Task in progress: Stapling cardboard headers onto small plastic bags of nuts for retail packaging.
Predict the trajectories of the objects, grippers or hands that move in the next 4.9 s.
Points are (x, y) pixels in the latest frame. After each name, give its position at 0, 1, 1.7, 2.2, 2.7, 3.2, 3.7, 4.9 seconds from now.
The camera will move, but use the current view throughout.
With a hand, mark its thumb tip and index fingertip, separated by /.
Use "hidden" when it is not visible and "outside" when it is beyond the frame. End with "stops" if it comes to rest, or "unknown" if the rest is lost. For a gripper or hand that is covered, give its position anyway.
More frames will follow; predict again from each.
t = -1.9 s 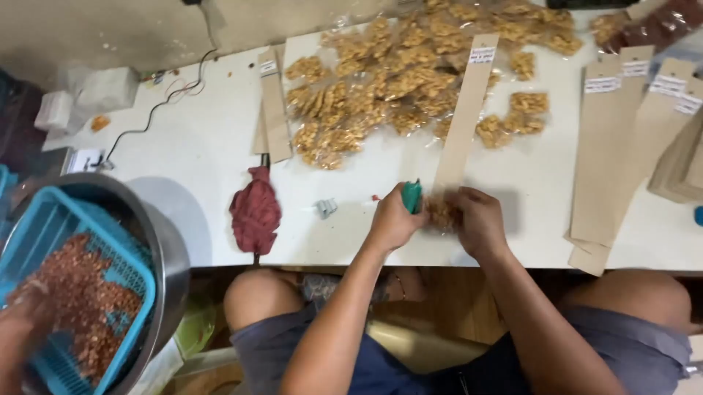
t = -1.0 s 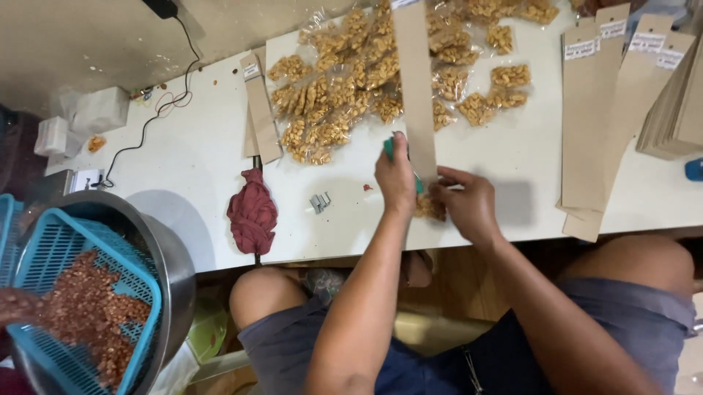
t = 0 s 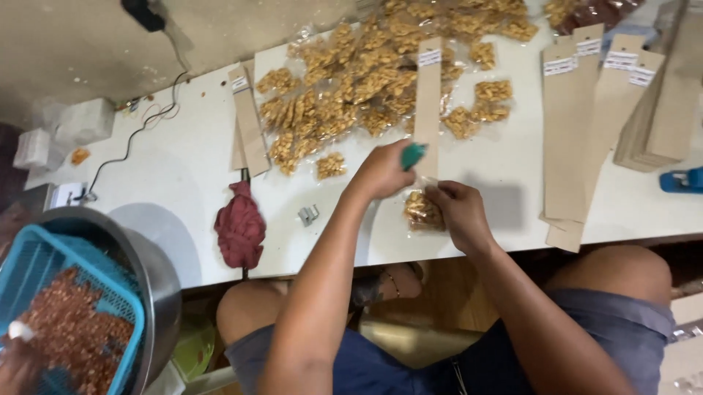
small teal stapler: (412, 156) (344, 154) (378, 160) (446, 138) (471, 135) (427, 138) (420, 137) (417, 139)
labelled cardboard strip: (427, 129) (416, 113) (435, 112) (495, 114) (477, 116) (469, 115) (438, 119) (458, 134)
small clear bag of nuts: (424, 217) (419, 223) (429, 230) (457, 228) (461, 221) (452, 233) (443, 236) (445, 249)
small clear bag of nuts: (418, 204) (416, 208) (429, 215) (461, 210) (463, 207) (454, 218) (442, 223) (447, 236)
small clear bag of nuts: (331, 166) (326, 169) (429, 197) (466, 193) (473, 192) (462, 201) (447, 207) (453, 221)
small clear bag of nuts: (460, 122) (460, 122) (460, 122) (457, 122) (443, 173) (457, 183) (442, 195) (448, 207)
left hand: (414, 177)/(417, 150) (353, 158)/(345, 159) (404, 159)/(393, 163) (445, 149)/(442, 131) (452, 152)/(470, 133) (453, 155)/(438, 145) (430, 110)/(441, 124) (442, 149)/(428, 141)
right hand: (423, 190)/(425, 191) (422, 191)/(423, 183) (437, 182)/(436, 186) (482, 181)/(483, 177) (461, 175)/(469, 155) (466, 169)/(465, 164) (449, 173)/(450, 174) (458, 168)/(457, 167)

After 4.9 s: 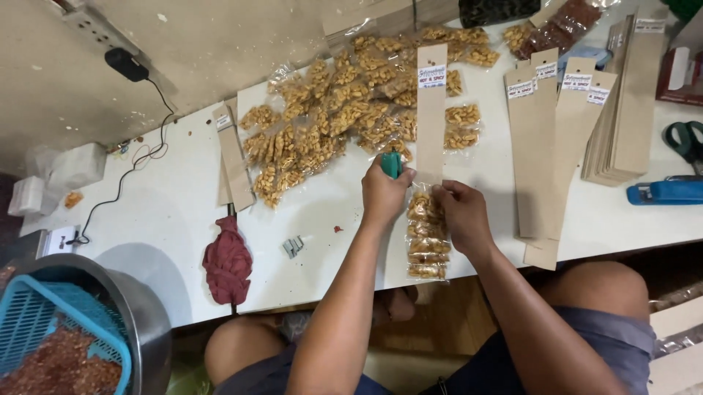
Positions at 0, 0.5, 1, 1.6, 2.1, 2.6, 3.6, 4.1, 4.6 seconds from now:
small teal stapler: (391, 165) (397, 156) (351, 141) (396, 162) (406, 144) (346, 158) (399, 157) (401, 140) (300, 161)
labelled cardboard strip: (429, 157) (417, 156) (429, 176) (433, 171) (432, 167) (430, 185) (434, 181) (432, 181) (429, 188)
small clear bag of nuts: (426, 270) (431, 268) (429, 282) (428, 283) (429, 279) (426, 293) stops
small clear bag of nuts: (427, 257) (431, 255) (429, 267) (430, 268) (430, 265) (428, 277) (427, 279) (428, 279) hidden
small clear bag of nuts: (427, 245) (429, 243) (429, 253) (431, 255) (431, 252) (429, 263) (429, 266) (429, 266) hidden
small clear bag of nuts: (426, 228) (427, 229) (429, 236) (431, 241) (432, 237) (429, 247) (429, 252) (430, 252) hidden
small clear bag of nuts: (424, 205) (426, 214) (428, 215) (432, 227) (431, 224) (429, 232) (430, 237) (430, 236) hidden
small clear bag of nuts: hidden hidden hidden hidden hidden (331, 148) (430, 196) stops
left hand: (415, 173)/(402, 165) (403, 131)/(415, 139) (344, 152)/(343, 138) (422, 182)/(409, 167) (417, 118)/(423, 134) (339, 169)/(334, 165) (428, 170)/(409, 160) (415, 116)/(418, 131) (318, 176)/(306, 175)
right hand: (433, 189)/(433, 188) (430, 191)/(429, 187) (435, 186)/(431, 177) (436, 187)/(436, 186) (436, 182)/(434, 185) (436, 188)/(433, 183) (441, 178)/(443, 178) (436, 180)/(437, 181) (441, 180)/(436, 177)

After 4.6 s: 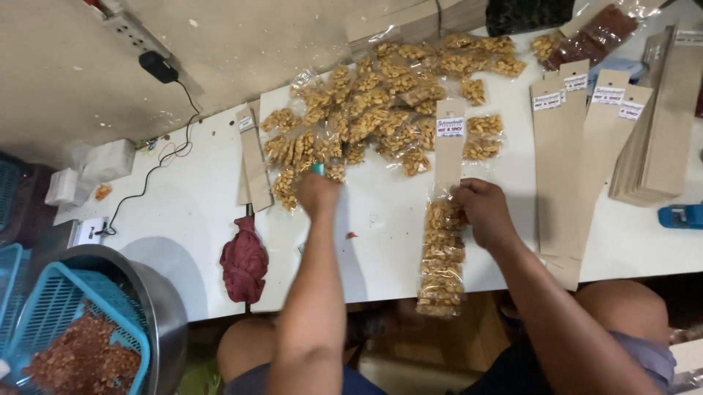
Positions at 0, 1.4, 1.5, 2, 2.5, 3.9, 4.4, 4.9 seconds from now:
small teal stapler: (317, 169) (410, 170) (411, 169) (426, 151) (399, 163) (430, 132) (439, 213) (432, 136)
labelled cardboard strip: (445, 201) (449, 205) (450, 205) (445, 207) (442, 210) (446, 214) (447, 222) (444, 223)
small clear bag of nuts: (438, 306) (437, 306) (437, 306) (437, 307) (429, 308) (425, 313) (426, 317) (425, 319)
small clear bag of nuts: (331, 171) (447, 205) (448, 203) (446, 209) (444, 210) hidden hidden hidden
small clear bag of nuts: hidden hidden hidden hidden (414, 161) (448, 201) (456, 210) (447, 211)
left hand: (334, 184)/(322, 183) (435, 181)/(423, 175) (438, 181)/(424, 174) (439, 123)/(445, 144) (402, 174)/(395, 159) (458, 129)/(451, 144) (440, 202)/(450, 195) (442, 108)/(445, 129)
right hand: (458, 193)/(453, 190) (453, 189)/(455, 188) (453, 187)/(453, 192) (450, 193)/(450, 194) (452, 183)/(451, 181) (459, 187)/(456, 189) (471, 172)/(466, 182) (459, 180)/(462, 180)

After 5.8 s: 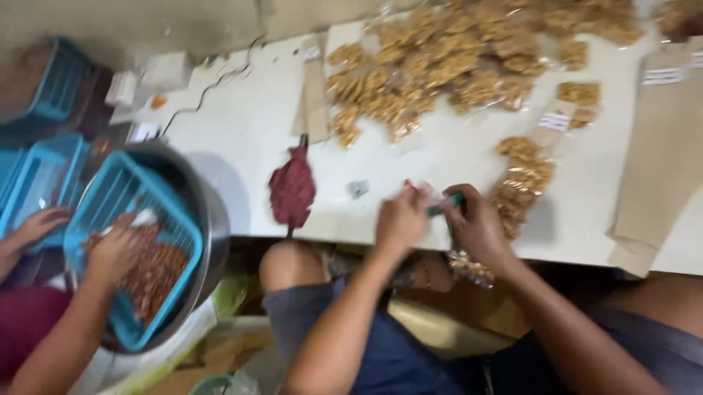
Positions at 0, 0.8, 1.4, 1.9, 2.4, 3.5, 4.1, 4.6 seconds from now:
small teal stapler: (443, 204) (457, 197) (472, 193) (464, 198) (483, 186) (500, 123) (501, 130) (512, 81)
labelled cardboard strip: (521, 187) (521, 187) (521, 187) (521, 187) (521, 187) (505, 197) (512, 189) (511, 193)
small clear bag of nuts: (518, 149) (518, 149) (518, 149) (518, 149) (518, 149) (520, 151) (539, 151) (532, 155)
strip of metal staples: (358, 189) (355, 186) (347, 188) (464, 249) hidden hidden hidden hidden
left hand: (425, 189)/(423, 197) (346, 181)/(351, 182) (348, 190)/(350, 179) (464, 245)/(470, 239) (479, 249)/(483, 230) (502, 145)/(491, 131) (522, 150)/(508, 137) (538, 67)/(532, 82)
right hand: (445, 204)/(444, 193) (460, 201)/(467, 202) (473, 196)/(480, 200) (460, 200)/(468, 198) (486, 186)/(491, 196) (543, 159)/(561, 155) (551, 132)/(551, 137) (543, 138)/(548, 142)

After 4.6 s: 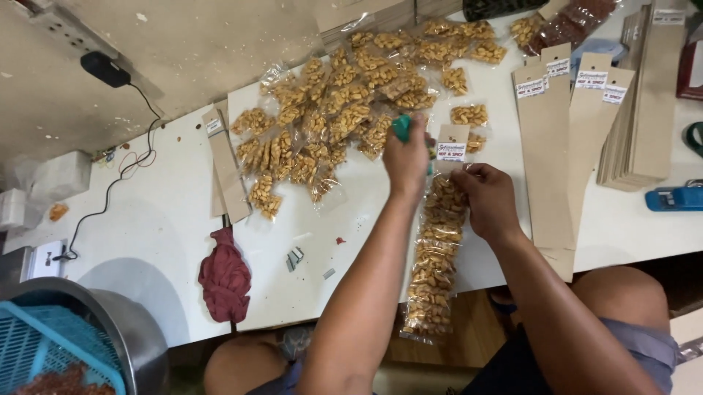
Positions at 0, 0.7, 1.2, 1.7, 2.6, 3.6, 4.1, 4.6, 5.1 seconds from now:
small teal stapler: (403, 129) (422, 145) (337, 250) (320, 278) (301, 261) (382, 210) (378, 205) (382, 189) (373, 182)
labelled cardboard strip: (440, 225) (435, 227) (602, 233) outside hidden hidden hidden hidden hidden
labelled cardboard strip: hidden hidden hidden hidden hidden (408, 136) (431, 121) (400, 123) (420, 128)
small clear bag of nuts: (445, 189) (442, 203) hidden hidden hidden hidden hidden hidden hidden
small clear bag of nuts: hidden hidden hidden hidden hidden (404, 253) (422, 236) stops
left hand: (421, 114)/(422, 125) (426, 112)/(436, 127) (324, 230)/(339, 237) (311, 251)/(327, 260) (304, 242)/(308, 242) (395, 224)/(388, 208) (407, 210)/(392, 205) (387, 164)/(393, 177) (379, 187)/(372, 183)
right hand: (450, 171)/(456, 172) (454, 178)/(455, 174) (664, 225)/(672, 227) outside (536, 231)/(570, 227) (407, 222)/(411, 211) (419, 217)/(425, 197) (423, 218)/(428, 199) (427, 213)/(427, 200)

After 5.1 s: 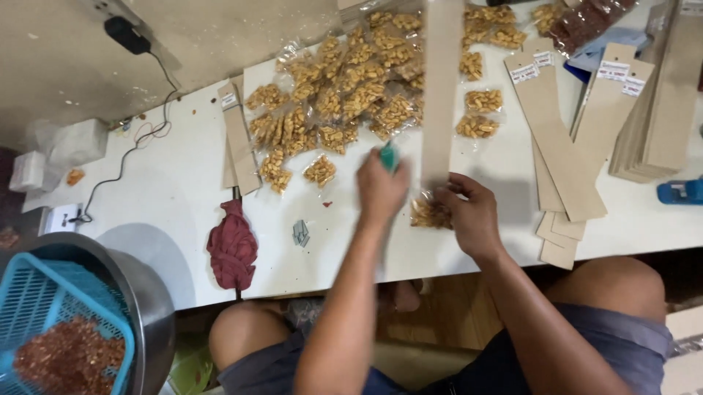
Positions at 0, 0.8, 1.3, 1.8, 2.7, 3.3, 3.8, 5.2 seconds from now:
small teal stapler: (388, 158) (392, 170) (403, 162) (473, 158) (435, 160) (442, 139) (412, 141) (429, 147)
labelled cardboard strip: (439, 104) (454, 103) (418, 107) (540, 92) (497, 104) (465, 99) (472, 133) (441, 128)
small clear bag of nuts: (431, 213) (429, 221) (429, 226) (488, 216) (465, 224) (456, 227) (457, 241) (456, 248)
small clear bag of nuts: (320, 170) (429, 206) (429, 215) (495, 197) (467, 211) (457, 214) (459, 225) (453, 234)
small clear bag of nuts: (477, 126) (477, 126) (477, 126) (464, 133) (469, 192) (458, 198) (460, 205) (450, 220)
small clear bag of nuts: hidden hidden hidden hidden hidden hidden (447, 138) (449, 203)
left hand: (394, 162)/(387, 159) (415, 180)/(404, 172) (408, 133)/(420, 150) (459, 157)/(459, 156) (464, 175)/(447, 167) (456, 110)/(459, 127) (446, 151)/(433, 140) (437, 114)/(448, 130)
right hand: (440, 190)/(441, 179) (437, 190)/(433, 194) (438, 190)/(436, 191) (514, 167)/(515, 164) (482, 171)/(475, 181) (466, 180)/(463, 181) (505, 152)/(469, 172) (457, 182)/(458, 181)

